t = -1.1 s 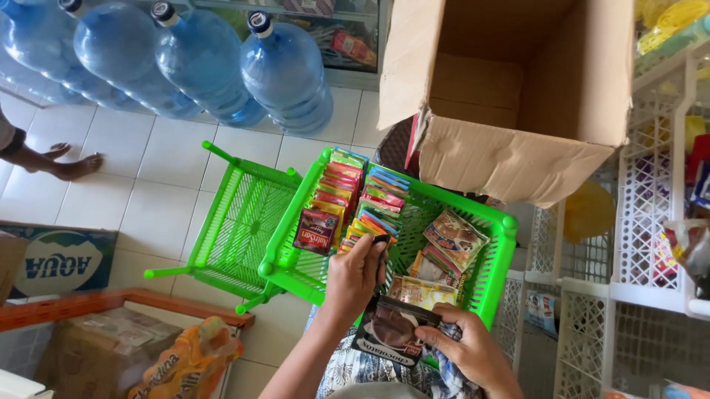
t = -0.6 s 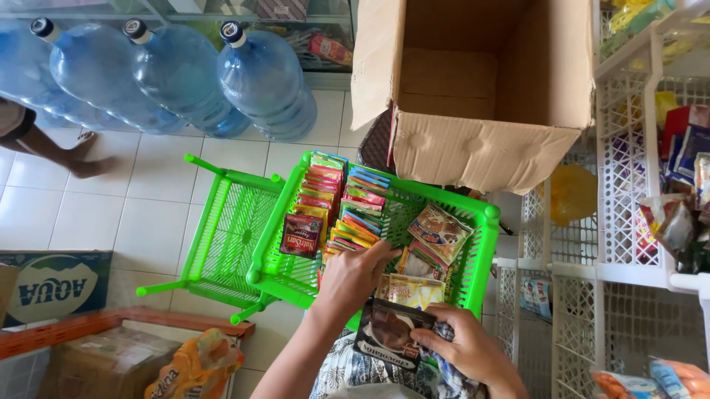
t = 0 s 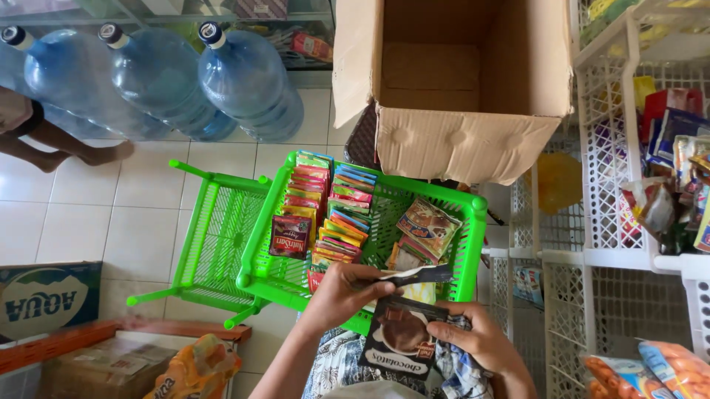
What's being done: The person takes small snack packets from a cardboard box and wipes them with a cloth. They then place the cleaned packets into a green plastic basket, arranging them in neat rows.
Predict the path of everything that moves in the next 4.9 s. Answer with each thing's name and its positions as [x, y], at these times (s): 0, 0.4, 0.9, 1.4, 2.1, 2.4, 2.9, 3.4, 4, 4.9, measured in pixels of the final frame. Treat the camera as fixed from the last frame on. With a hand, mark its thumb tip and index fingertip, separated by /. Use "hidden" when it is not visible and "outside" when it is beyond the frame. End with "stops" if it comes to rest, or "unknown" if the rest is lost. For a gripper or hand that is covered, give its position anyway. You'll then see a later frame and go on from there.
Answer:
dark Chocolatos sachets: [404, 336] [393, 324] [432, 391] [460, 314] [426, 270] [416, 279] [422, 293] [409, 312] [395, 305] [395, 300]
single black sachet: [415, 275] [400, 249] [495, 289] hidden hidden hidden hidden hidden hidden hidden
blue and white patterned cloth: [459, 364] [449, 360] [490, 396] [495, 363] [423, 309] [437, 295] [473, 330] [417, 330] [440, 301] [473, 302]
left hand: [394, 290]/[397, 281] [379, 266]/[380, 274] [467, 296]/[461, 303] [451, 292]/[467, 298] [409, 281]/[439, 284] [397, 281]/[433, 269] [383, 272]/[426, 267] [392, 329]/[418, 282] [382, 302]/[413, 304] [375, 285]/[367, 258]
right hand: [437, 326]/[435, 310] [421, 332]/[429, 308] outside/[466, 381] [493, 312]/[487, 304] [430, 298]/[441, 299] [429, 280]/[447, 282] [469, 305]/[471, 279] [410, 305]/[421, 295] [409, 292]/[421, 288] [476, 279]/[483, 276]

